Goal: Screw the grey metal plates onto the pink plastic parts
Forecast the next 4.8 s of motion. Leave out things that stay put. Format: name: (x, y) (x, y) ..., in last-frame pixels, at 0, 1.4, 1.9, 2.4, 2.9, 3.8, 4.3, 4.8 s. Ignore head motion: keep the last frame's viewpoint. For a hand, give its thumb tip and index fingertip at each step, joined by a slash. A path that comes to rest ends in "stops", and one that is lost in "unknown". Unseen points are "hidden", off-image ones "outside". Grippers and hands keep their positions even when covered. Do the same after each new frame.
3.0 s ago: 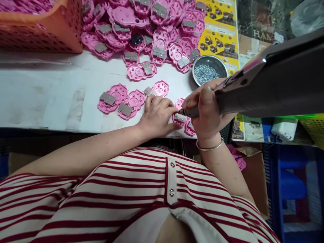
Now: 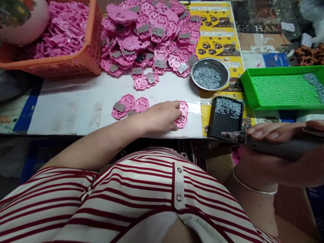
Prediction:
grey electric screwdriver: (283, 144) (292, 152) (294, 149) (294, 148) (314, 120) (306, 121) (289, 128) (283, 116)
pink plastic part: (182, 114) (189, 120) (188, 119) (188, 119) (194, 123) (193, 121) (191, 120) (191, 118)
grey metal plate: hidden hidden (195, 124) (195, 123) (203, 127) (203, 124) (201, 123) (200, 120)
left hand: (178, 124)/(176, 120) (190, 118)/(191, 120) (188, 124)/(187, 117) (186, 123)/(184, 120) (193, 129)/(189, 126) (191, 126)/(188, 124) (192, 125)/(186, 122) (190, 124)/(186, 119)
right hand: outside/(311, 127) outside/(319, 137) outside/(322, 133) outside/(318, 128) (323, 99)/(302, 91) outside/(315, 100) (289, 112)/(264, 118) (269, 107)/(258, 94)

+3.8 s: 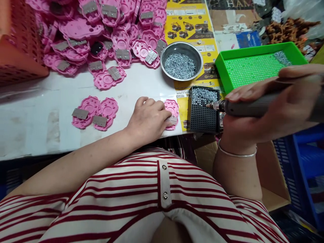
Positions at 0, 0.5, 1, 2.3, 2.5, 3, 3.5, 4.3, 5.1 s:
grey electric screwdriver: (273, 105) (254, 118) (247, 104) (256, 120) (248, 119) (259, 123) (261, 119) (258, 110) (248, 91)
left hand: (170, 120)/(168, 117) (171, 119)/(165, 116) (169, 117)/(165, 113) (157, 118)/(154, 120) (141, 120)/(144, 119) (167, 114)/(168, 117) (171, 115)/(172, 111) (170, 118)/(168, 114) (170, 118)/(170, 115)
right hand: (311, 70)/(282, 78) (252, 98)/(229, 107) (231, 94)/(221, 78) (265, 104)/(236, 106) (264, 105)/(252, 93) (279, 107)/(257, 102) (278, 102)/(233, 112) (241, 98)/(231, 83) unknown

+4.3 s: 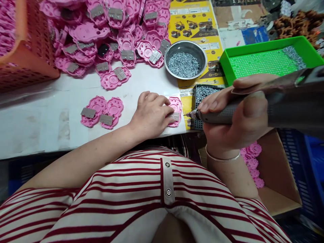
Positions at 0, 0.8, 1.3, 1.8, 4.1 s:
grey electric screwdriver: (266, 106) (255, 87) (249, 78) (309, 89) (256, 126)
pink plastic part: (174, 111) (175, 111) (175, 112) (175, 112) (183, 114)
grey metal plate: (174, 117) (176, 117) (175, 117) (175, 118) (183, 120)
left hand: (174, 118)/(172, 113) (174, 117)/(174, 114) (174, 117)/(173, 114) (175, 116)/(174, 114) (185, 128)/(184, 113)

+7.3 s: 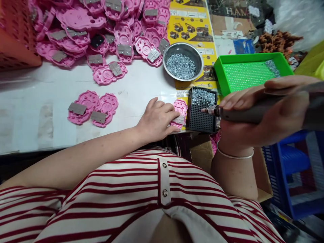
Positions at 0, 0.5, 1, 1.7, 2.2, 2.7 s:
grey electric screwdriver: (268, 110) (280, 94) (280, 95) (249, 113) (249, 108) (249, 104)
left hand: (178, 128)/(178, 116) (179, 128)/(179, 117) (178, 128)/(179, 115) (178, 126)/(181, 99) stops
right hand: (289, 93)/(263, 85) (250, 76)/(246, 70) (257, 76)/(250, 73) (216, 116)/(209, 94) unknown

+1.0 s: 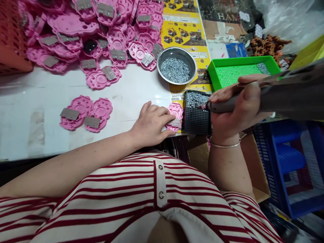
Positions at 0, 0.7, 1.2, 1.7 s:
grey electric screwdriver: (268, 98) (237, 117) (237, 113) (238, 108)
left hand: (174, 130)/(175, 117) (174, 129)/(176, 101) stops
right hand: (246, 80)/(240, 76) (206, 120)/(199, 99) unknown

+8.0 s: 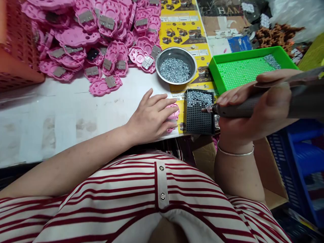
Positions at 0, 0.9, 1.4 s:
grey electric screwdriver: (268, 101) (297, 101) (274, 83)
pink plastic part with metal plate: (172, 117) (169, 123) (172, 117)
left hand: (177, 123)/(177, 112) (188, 103)/(186, 106) (173, 122)/(173, 118)
right hand: (280, 78)/(263, 75) (285, 82)/(271, 77) (242, 79)/(237, 70)

